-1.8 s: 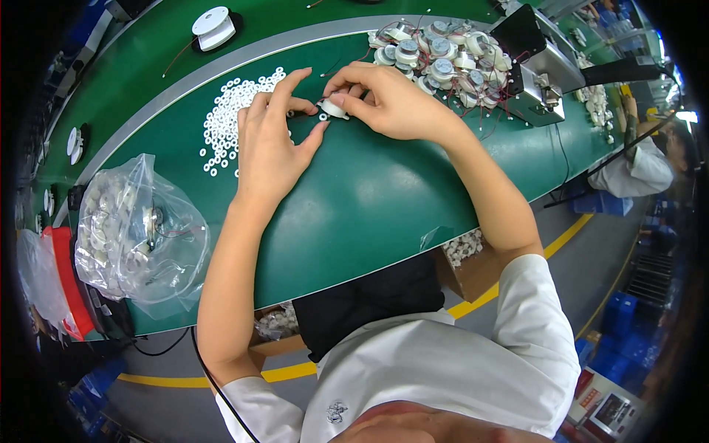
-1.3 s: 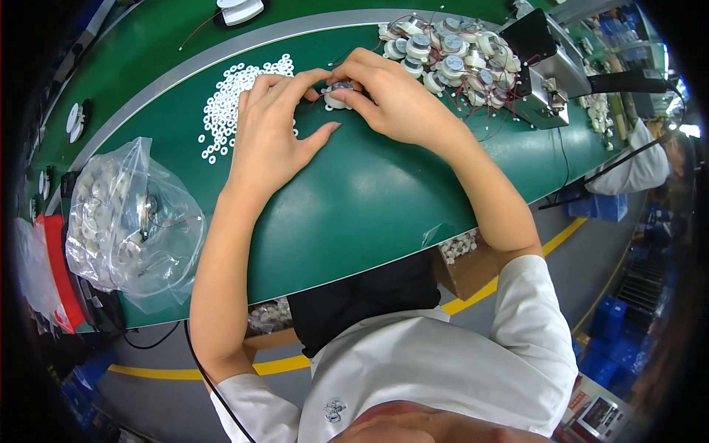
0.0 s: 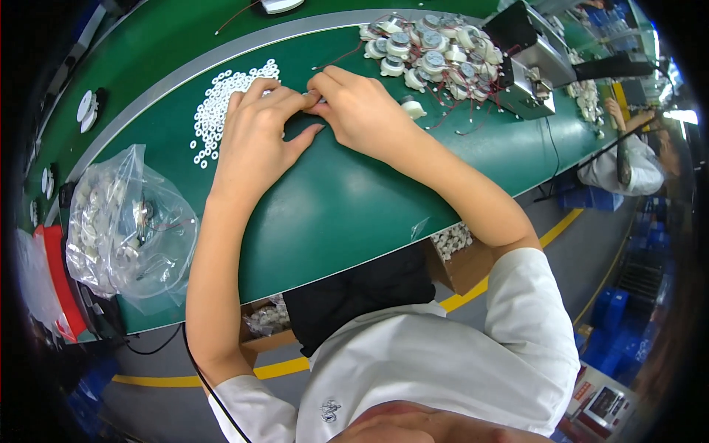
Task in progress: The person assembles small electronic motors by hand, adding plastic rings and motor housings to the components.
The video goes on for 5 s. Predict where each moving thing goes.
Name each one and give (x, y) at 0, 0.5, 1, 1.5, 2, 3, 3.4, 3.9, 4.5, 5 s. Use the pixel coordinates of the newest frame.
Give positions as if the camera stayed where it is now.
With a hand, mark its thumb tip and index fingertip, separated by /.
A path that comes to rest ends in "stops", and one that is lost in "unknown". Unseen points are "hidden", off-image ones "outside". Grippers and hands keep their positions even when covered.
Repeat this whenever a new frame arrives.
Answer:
small white motor with wires: (318, 100) (416, 22) hidden hidden hidden hidden hidden hidden hidden hidden
small white motor with wires: (412, 107) (412, 107) (413, 121) (348, 97) (322, 106) (341, 80) (325, 100) (321, 95) (325, 95) (331, 95)
left hand: (309, 130)/(313, 99) (348, 137)/(362, 95) (404, 126)/(409, 100) (338, 113)/(339, 76) (304, 132)/(307, 107) (293, 119)/(301, 79) (311, 125)/(309, 73) (294, 128)/(308, 88) (298, 129)/(319, 93) (304, 132)/(317, 96)
right hand: (315, 111)/(318, 97) (403, 25)/(415, 21) (387, 11)/(407, 6) (356, 84)/(324, 50) (323, 117)/(316, 114) (363, 51)/(322, 75) (322, 97)/(322, 95) (313, 100)/(322, 87) (317, 103)/(315, 88) (329, 109)/(330, 93)

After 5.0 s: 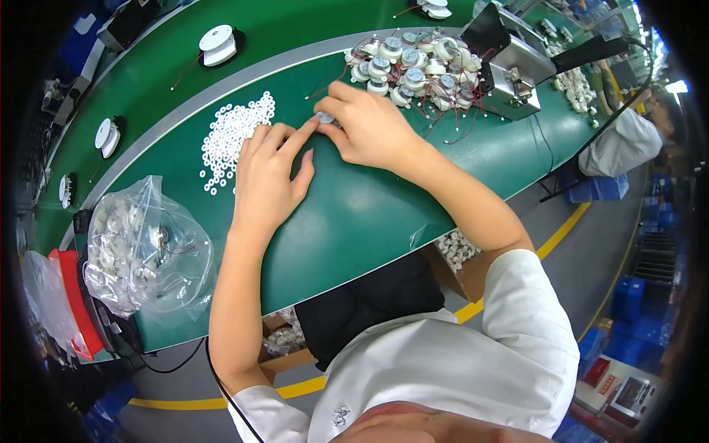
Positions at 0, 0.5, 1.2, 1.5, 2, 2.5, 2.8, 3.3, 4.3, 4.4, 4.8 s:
small white motor with wires: hidden hidden (179, 240) (227, 198) (323, 131) (316, 136) (320, 143) (326, 139) (321, 143) (317, 145) (335, 125)
left hand: (303, 154)/(312, 120) (213, 163)/(212, 149) (194, 242)/(172, 223) (317, 196)/(309, 148) (306, 168)/(304, 142) (309, 168)/(305, 129) (313, 169)/(308, 125) (319, 158)/(305, 109) (317, 170)/(315, 145) (316, 173)/(312, 149) (316, 173)/(317, 136)
right hand: (325, 131)/(325, 116) (361, 99)/(354, 90) (318, 189)/(301, 165) (314, 186)/(282, 175) (323, 122)/(324, 119) (312, 138)/(320, 129) (310, 141)/(328, 135) (314, 133)/(341, 132) (317, 155)/(318, 142) (319, 154)/(319, 141) (327, 135)/(336, 118)

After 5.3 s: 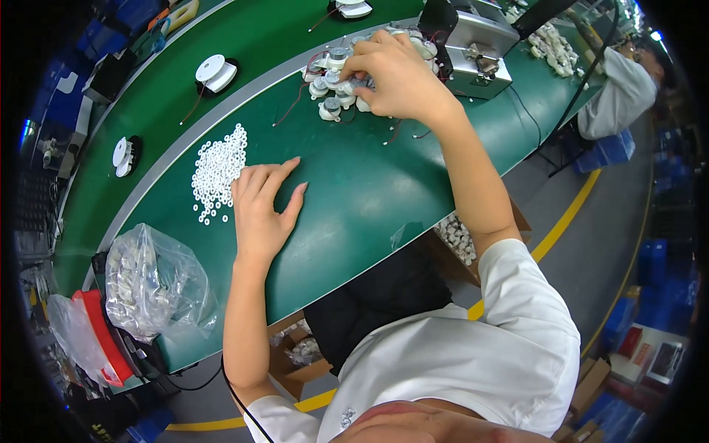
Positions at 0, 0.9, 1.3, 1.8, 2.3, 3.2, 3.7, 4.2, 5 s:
small white motor with wires: hidden hidden hidden (173, 283) (257, 208) (296, 158) (293, 142) stops
small white plastic ring: hidden hidden hidden hidden hidden (262, 197) (267, 181) (275, 172) (288, 157)
left hand: (300, 189)/(296, 163) (176, 291)/(156, 276) (158, 259)/(141, 244) (182, 281)/(169, 278) (274, 216)/(256, 193) (267, 202)/(261, 189) (273, 195)/(265, 182) (283, 167)/(274, 148) (291, 171)/(284, 141)
right hand: (360, 89)/(347, 77) (290, 218)/(298, 197) (285, 182)/(287, 155) (286, 165)/(293, 141) (285, 120)/(248, 150) (279, 139)/(291, 161) (287, 137)/(295, 142) (290, 133)/(295, 134) (287, 148)/(285, 135)

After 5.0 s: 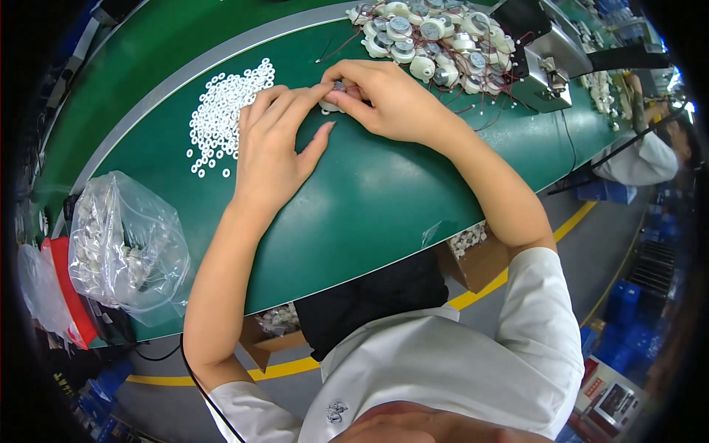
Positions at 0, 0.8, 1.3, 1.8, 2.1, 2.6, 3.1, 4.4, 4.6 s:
small white motor with wires: (333, 96) (333, 99) (325, 99) (448, 45) hidden hidden hidden hidden hidden
small white motor with wires: hidden hidden hidden hidden hidden hidden (140, 263) (330, 95) (334, 94)
left hand: (322, 129)/(326, 90) (321, 131)/(327, 95) (323, 133)/(324, 101) (173, 241)/(178, 260) (152, 254)/(128, 236) (141, 264)/(122, 257) (152, 257)/(132, 261) (276, 133)/(270, 117) (294, 135)/(292, 115)
right hand: (327, 100)/(326, 84) (329, 104)/(321, 89) (322, 115)/(319, 97) (444, 50)/(436, 18) (386, 68)/(379, 51) (327, 162)/(324, 153) (322, 171)/(321, 162) (352, 72)/(316, 94) (333, 82)/(326, 86)

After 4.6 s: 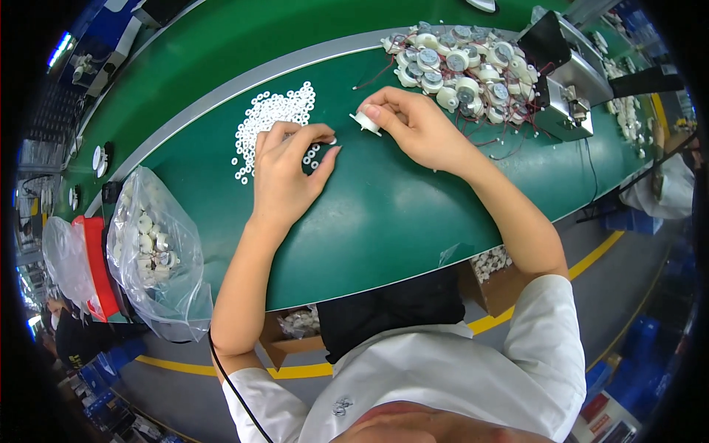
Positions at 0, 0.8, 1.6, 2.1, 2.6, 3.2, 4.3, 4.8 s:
small white motor with wires: (368, 120) (358, 125) (358, 130) (362, 128) (355, 134) (365, 111) hidden hidden
small white plastic ring: (332, 141) (348, 140) hidden hidden hidden hidden hidden hidden
left hand: (330, 154)/(329, 137) (348, 160)/(336, 114) (354, 154)/(337, 105) (358, 158)/(356, 125) (354, 163)/(353, 132) (347, 162)/(351, 123) (172, 241)/(158, 229) (180, 249)/(159, 237)
right hand: (367, 109)/(361, 111) (347, 127)/(363, 119) (349, 132)/(363, 122) (354, 138)/(361, 122) (352, 143)/(351, 129) (362, 122)/(368, 106) (346, 201)/(347, 185) (343, 199)/(345, 187)

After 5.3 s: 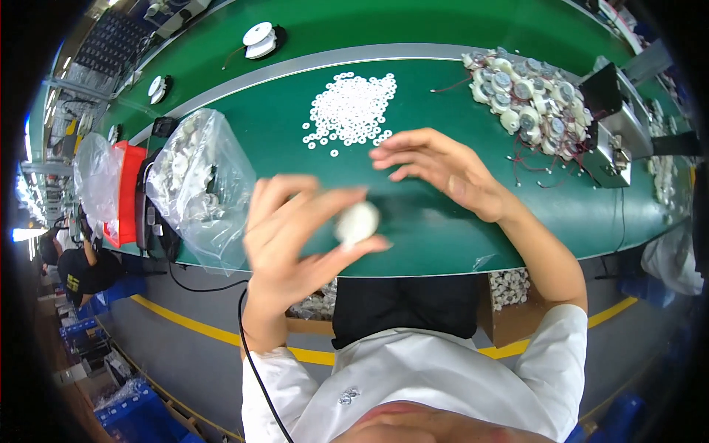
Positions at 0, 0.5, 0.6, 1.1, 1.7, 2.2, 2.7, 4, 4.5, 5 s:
small white motor with wires: (357, 223) (441, 138) (447, 157) (450, 156) (448, 122) (432, 128) (425, 134) (413, 122) (419, 119) (549, 82)
left hand: (377, 241)/(353, 189) (401, 161)/(400, 127) (395, 163)/(398, 137) (402, 149)/(406, 140) (413, 160)/(413, 107) (447, 161)/(427, 115) (421, 137)/(399, 105) (393, 144)/(410, 116) (396, 151)/(414, 118) (349, 179)/(352, 160)
right hand: (437, 189)/(389, 142) (441, 116)/(432, 142) (434, 124)/(438, 143) (430, 176)/(442, 153) (424, 145)/(436, 140) (434, 102)/(431, 130) (424, 116)/(428, 126) (409, 127)/(407, 113) (415, 128)/(416, 110) (541, 78)/(549, 72)

